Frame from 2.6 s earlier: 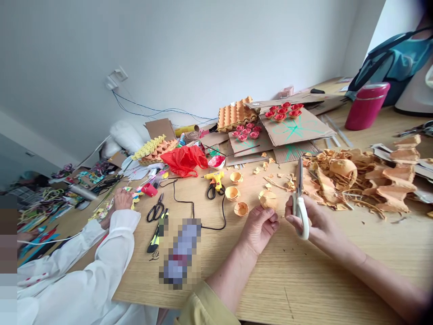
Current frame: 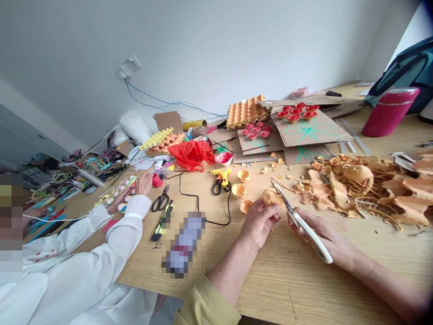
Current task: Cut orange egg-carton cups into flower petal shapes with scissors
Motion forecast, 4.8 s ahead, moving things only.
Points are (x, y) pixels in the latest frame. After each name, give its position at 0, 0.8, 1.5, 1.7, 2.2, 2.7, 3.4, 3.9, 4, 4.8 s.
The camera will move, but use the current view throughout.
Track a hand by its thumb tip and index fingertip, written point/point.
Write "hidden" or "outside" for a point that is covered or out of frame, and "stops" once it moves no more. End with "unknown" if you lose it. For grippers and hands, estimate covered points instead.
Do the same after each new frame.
white-handled scissors: (294, 217) (292, 215) (318, 194) (317, 194) (315, 195) (304, 216) (304, 211) (293, 212) stops
orange egg-carton cup with petal notches: (272, 198) (268, 195) (286, 206) (288, 210) (285, 212) (278, 206) (280, 206) (274, 198) (274, 198) (277, 203)
left hand: (280, 207)/(274, 205) (273, 201)/(268, 202) (296, 217)/(292, 208) (288, 212)/(290, 211) (281, 209)/(280, 206) (271, 207)/(276, 193) (282, 206)/(277, 203) (276, 202)/(273, 201) (276, 202)/(273, 201) (282, 205)/(279, 204)
right hand: (291, 228)/(295, 234) (291, 228)/(297, 235) (297, 214)/(301, 205) (298, 215)/(301, 206) (296, 216)/(299, 206) (306, 212)/(300, 232) (304, 212)/(300, 227) (292, 224)/(298, 228) (293, 223)/(300, 226) (294, 223)/(298, 218)

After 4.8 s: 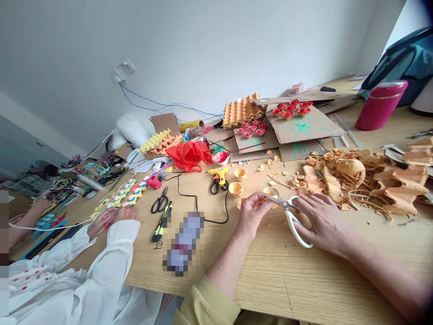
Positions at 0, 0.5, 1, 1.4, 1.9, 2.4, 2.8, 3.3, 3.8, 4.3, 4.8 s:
white-handled scissors: (288, 209) (288, 210) (290, 212) (290, 213) (290, 215) (289, 214) (294, 205) (299, 196) (309, 189) (311, 191) (298, 201)
orange egg-carton cup with petal notches: (271, 200) (272, 201) (273, 202) (271, 202) (267, 201) (263, 201) (269, 204) (284, 220) (285, 209) (283, 205) (270, 194)
left hand: (275, 201)/(274, 200) (277, 204)/(278, 202) (277, 206)/(277, 202) (276, 206)/(277, 204) (273, 206)/(274, 204) (270, 206)/(267, 203) (271, 206)/(263, 197) (293, 224)/(285, 204) (295, 223)/(283, 193) (290, 218)/(289, 210) (273, 203)/(270, 197)
right hand: (289, 218)/(293, 213) (290, 222)/(292, 215) (291, 222)/(298, 221) (292, 223)/(298, 222) (291, 225)/(300, 226) (292, 225)/(301, 227) (293, 213)/(299, 219) (289, 216)/(290, 210) (294, 206)/(295, 199) (292, 210)/(297, 200) (292, 211)/(293, 216)

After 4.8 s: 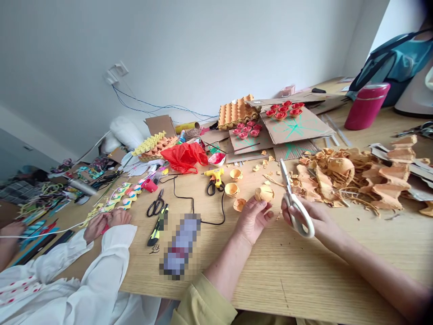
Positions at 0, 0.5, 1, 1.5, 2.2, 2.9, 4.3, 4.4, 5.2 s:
white-handled scissors: (292, 200) (287, 208) (282, 213) (282, 213) (282, 214) (283, 213) (285, 209) (287, 203) (296, 197)
orange egg-carton cup with petal notches: (265, 194) (265, 194) (260, 193) (260, 195) (263, 197) (261, 195) (260, 193) (266, 195) (277, 210)
left hand: (267, 202)/(265, 197) (266, 203)/(268, 195) (263, 200)/(261, 199) (267, 201)/(263, 201) (271, 204)/(267, 204) (268, 202)/(263, 201) (263, 200)/(261, 198) (268, 203)/(266, 200) (277, 207)/(274, 207)
right hand: (285, 210)/(287, 215) (290, 208)/(282, 223) (278, 220)/(283, 228) (278, 221)/(282, 228) (281, 222)/(284, 228) (281, 222)/(285, 229) (282, 218)/(285, 224) (282, 217)/(285, 217) (281, 219)/(286, 209)

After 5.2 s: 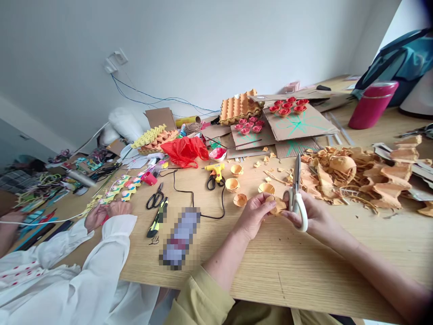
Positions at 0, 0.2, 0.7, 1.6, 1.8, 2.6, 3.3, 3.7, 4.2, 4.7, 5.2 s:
white-handled scissors: (297, 193) (297, 190) (292, 207) (284, 200) (284, 201) (284, 204) (286, 206) (285, 206) (285, 208) (283, 208) (290, 198)
orange egg-carton cup with petal notches: (277, 206) (272, 202) (268, 200) (264, 191) (263, 192) (268, 196) (270, 197) (268, 197) (265, 197) (261, 196) (267, 199)
left hand: (278, 202)/(275, 203) (281, 205)/(273, 198) (264, 202)/(271, 190) (263, 193)/(260, 188) (263, 194)/(260, 189) (271, 198)/(270, 193) (273, 201)/(273, 195) (271, 201)/(272, 196) (268, 200)/(270, 198) (263, 200)/(268, 196) (269, 202)/(267, 196)
right hand: (281, 215)/(286, 205) (283, 209)/(287, 203) (294, 203)/(291, 225) (284, 212)/(293, 218) (285, 211)/(293, 214) (283, 214)/(286, 209) (286, 215)/(291, 214) (287, 216)/(292, 216) (288, 218)/(293, 219) (286, 217)/(294, 221) (288, 208)/(292, 213)

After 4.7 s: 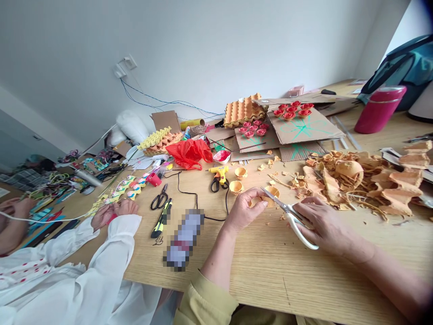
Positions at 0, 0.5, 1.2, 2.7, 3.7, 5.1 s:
white-handled scissors: (288, 212) (295, 202) (296, 196) (295, 211) (285, 213) (289, 212)
orange egg-carton cup with petal notches: (266, 199) (272, 202) (282, 216) (265, 191) (264, 193) (269, 196)
left hand: (268, 203)/(273, 199) (275, 205)/(272, 199) (287, 212)/(280, 199) (268, 198)/(269, 191) (269, 198)/(266, 200) (278, 203)/(271, 203)
right hand: (291, 221)/(299, 225) (293, 212)/(298, 217) (285, 217)/(288, 210) (297, 207)/(293, 227) (282, 221)/(288, 228) (285, 221)/(289, 226)

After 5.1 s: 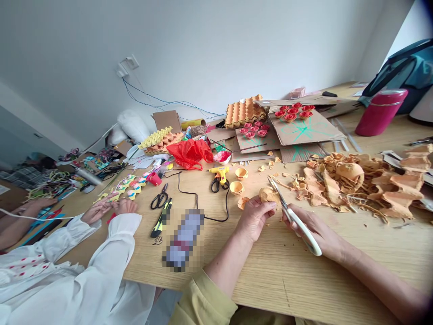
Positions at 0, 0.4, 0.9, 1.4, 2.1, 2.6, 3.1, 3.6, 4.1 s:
white-handled scissors: (289, 213) (289, 213) (290, 213) (290, 215) (312, 191) (316, 189) (313, 188) (295, 213) (310, 193)
orange egg-carton cup with petal notches: (269, 197) (268, 195) (266, 192) (265, 192) (279, 201) (287, 204) (278, 197) (268, 192) (281, 196)
left hand: (278, 204)/(272, 203) (277, 203)/(270, 202) (273, 200)/(268, 199) (271, 199)/(266, 198) (288, 213)/(285, 204) (292, 216)/(286, 207) (274, 203)/(272, 201) (262, 194)/(267, 189) (280, 205)/(280, 202)
right hand: (286, 222)/(290, 228) (286, 222)/(292, 228) (287, 223)/(291, 229) (287, 223)/(293, 230) (293, 211)/(294, 203) (296, 207)/(298, 200) (298, 204)/(296, 202) (299, 209)/(290, 229) (313, 191)/(299, 204)

